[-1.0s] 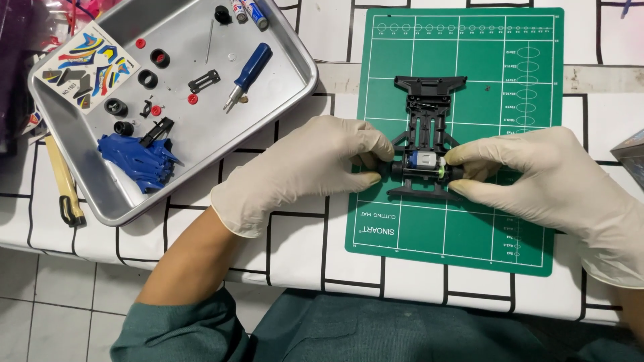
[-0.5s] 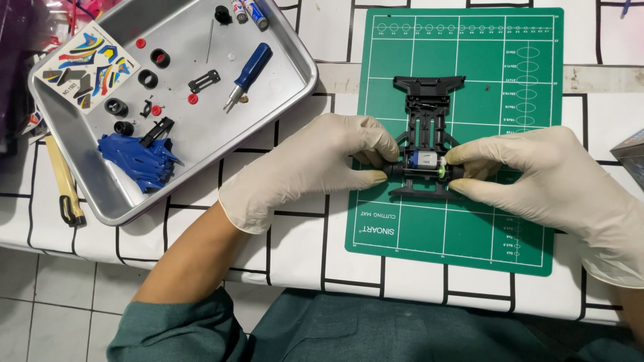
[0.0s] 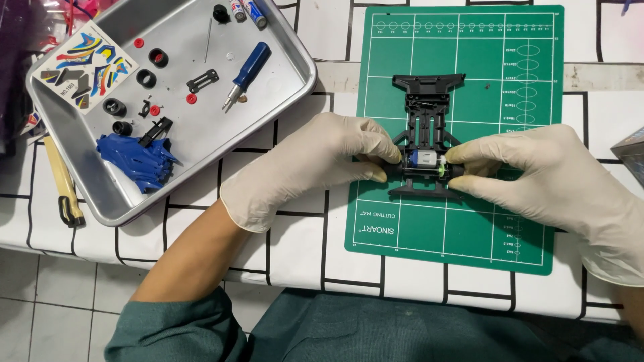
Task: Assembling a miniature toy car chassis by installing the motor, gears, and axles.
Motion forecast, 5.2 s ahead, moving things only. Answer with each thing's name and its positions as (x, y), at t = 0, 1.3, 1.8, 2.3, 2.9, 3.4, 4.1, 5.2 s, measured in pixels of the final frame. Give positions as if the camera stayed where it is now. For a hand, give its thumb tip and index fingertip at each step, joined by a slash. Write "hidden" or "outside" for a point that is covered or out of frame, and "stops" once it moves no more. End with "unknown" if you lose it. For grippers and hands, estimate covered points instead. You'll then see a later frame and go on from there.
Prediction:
left hand: (382, 178)/(397, 162) (397, 153)/(403, 166) (385, 183)/(396, 161) (381, 185)/(398, 160) (380, 167)/(407, 154) (381, 167)/(401, 154) (376, 159)/(400, 151) (375, 163)/(395, 157)

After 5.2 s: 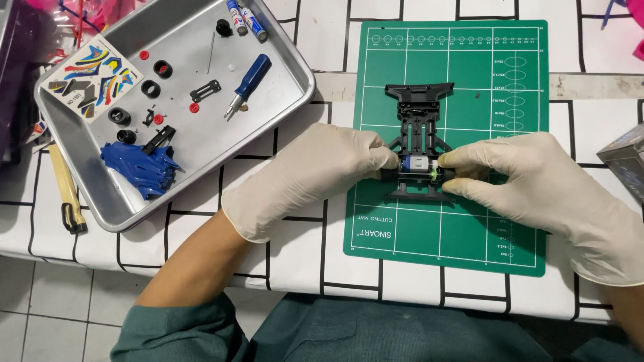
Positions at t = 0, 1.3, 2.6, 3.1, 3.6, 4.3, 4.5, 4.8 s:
left hand: (372, 169)/(391, 163) (390, 172)/(375, 179) (378, 171)/(396, 166) (406, 166)/(376, 182) (379, 170)/(394, 176) (407, 159)/(393, 172) (375, 169)/(404, 165) (384, 169)/(414, 155)

